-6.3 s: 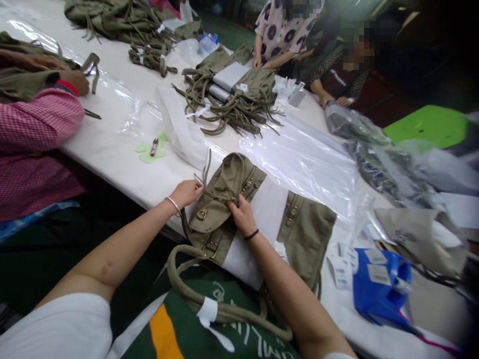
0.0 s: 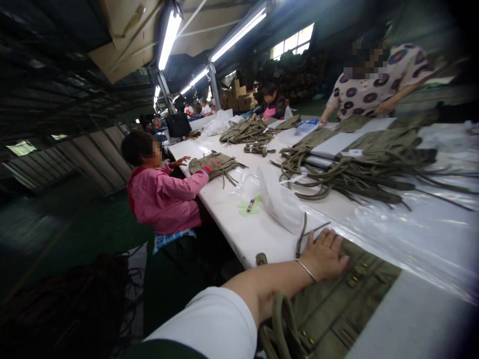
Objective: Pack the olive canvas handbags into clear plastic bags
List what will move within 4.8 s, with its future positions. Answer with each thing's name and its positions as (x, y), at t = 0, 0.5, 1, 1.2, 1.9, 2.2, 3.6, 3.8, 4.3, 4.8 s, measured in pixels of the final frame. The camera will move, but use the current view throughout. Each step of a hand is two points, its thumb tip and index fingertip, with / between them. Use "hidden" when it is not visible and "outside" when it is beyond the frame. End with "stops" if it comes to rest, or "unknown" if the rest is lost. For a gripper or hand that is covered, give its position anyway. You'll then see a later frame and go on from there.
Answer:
olive canvas handbag with white band: (397, 317) outside outside outside outside outside outside outside outside outside
left hand: (352, 261)/(344, 238) (351, 259)/(345, 239) (352, 260)/(347, 239) (350, 259)/(346, 238) (352, 260)/(349, 239) (352, 260)/(349, 239) (354, 261)/(351, 240) (354, 261)/(350, 241) (352, 261)/(351, 241) (359, 264)/(354, 241)

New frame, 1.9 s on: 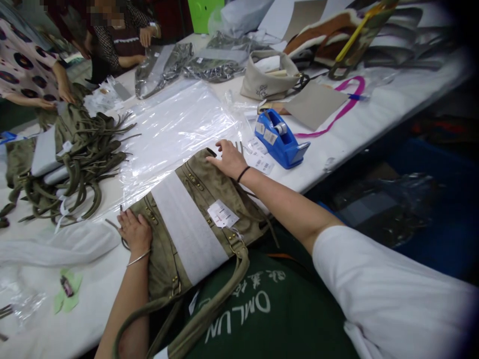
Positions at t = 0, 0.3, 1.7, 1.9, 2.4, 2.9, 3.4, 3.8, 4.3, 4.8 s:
left hand: (142, 216)/(128, 209) (142, 216)/(128, 209) (141, 216)/(128, 210) (141, 216)/(129, 210) (142, 217)/(129, 210) (145, 214)/(131, 207) (149, 187)/(151, 184) (160, 186)/(161, 185) (155, 163)/(151, 157) (163, 163)/(164, 166)
right hand: (209, 162)/(215, 151) (219, 188)/(225, 192) (209, 157)/(213, 161) (211, 159)/(217, 158) (198, 175)/(200, 159) (196, 175)/(199, 159) unknown

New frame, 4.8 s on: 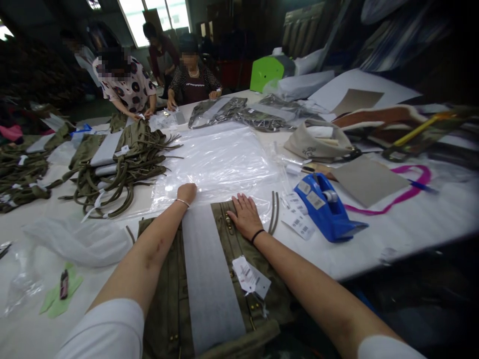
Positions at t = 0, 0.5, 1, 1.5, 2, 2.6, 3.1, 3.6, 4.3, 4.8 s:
clear plastic bag: (213, 165) (220, 166) (221, 162) (218, 166) (209, 174) (198, 183) (196, 182) (198, 188) (199, 180) (200, 177)
left hand: (196, 188)/(195, 189) (204, 188)/(203, 189) (186, 172)/(187, 165) (187, 181)/(189, 182) (185, 194)/(185, 194) (190, 215)/(181, 221) (174, 185)/(172, 190) (191, 189)/(194, 183) unknown
right hand: (229, 211)/(234, 196) (229, 211)/(234, 197) (229, 210)/(234, 197) (229, 211)/(233, 197) (208, 222)/(203, 211) (204, 205)/(212, 208) (214, 208)/(222, 214) (199, 207)/(202, 187) unknown

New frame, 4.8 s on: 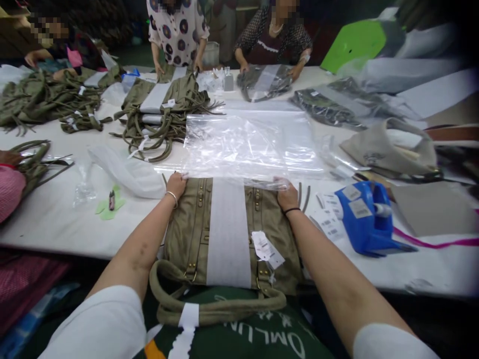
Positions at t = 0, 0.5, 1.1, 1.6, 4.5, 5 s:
clear plastic bag: (243, 148) (243, 150) (237, 154) (235, 158) (225, 208) (229, 231)
left hand: (185, 177)/(187, 180) (183, 173)/(179, 180) (176, 172)/(180, 178) unknown
right hand: (280, 183)/(273, 179) (283, 182)/(280, 185) (283, 181)/(283, 182) (286, 181)/(282, 189) unknown

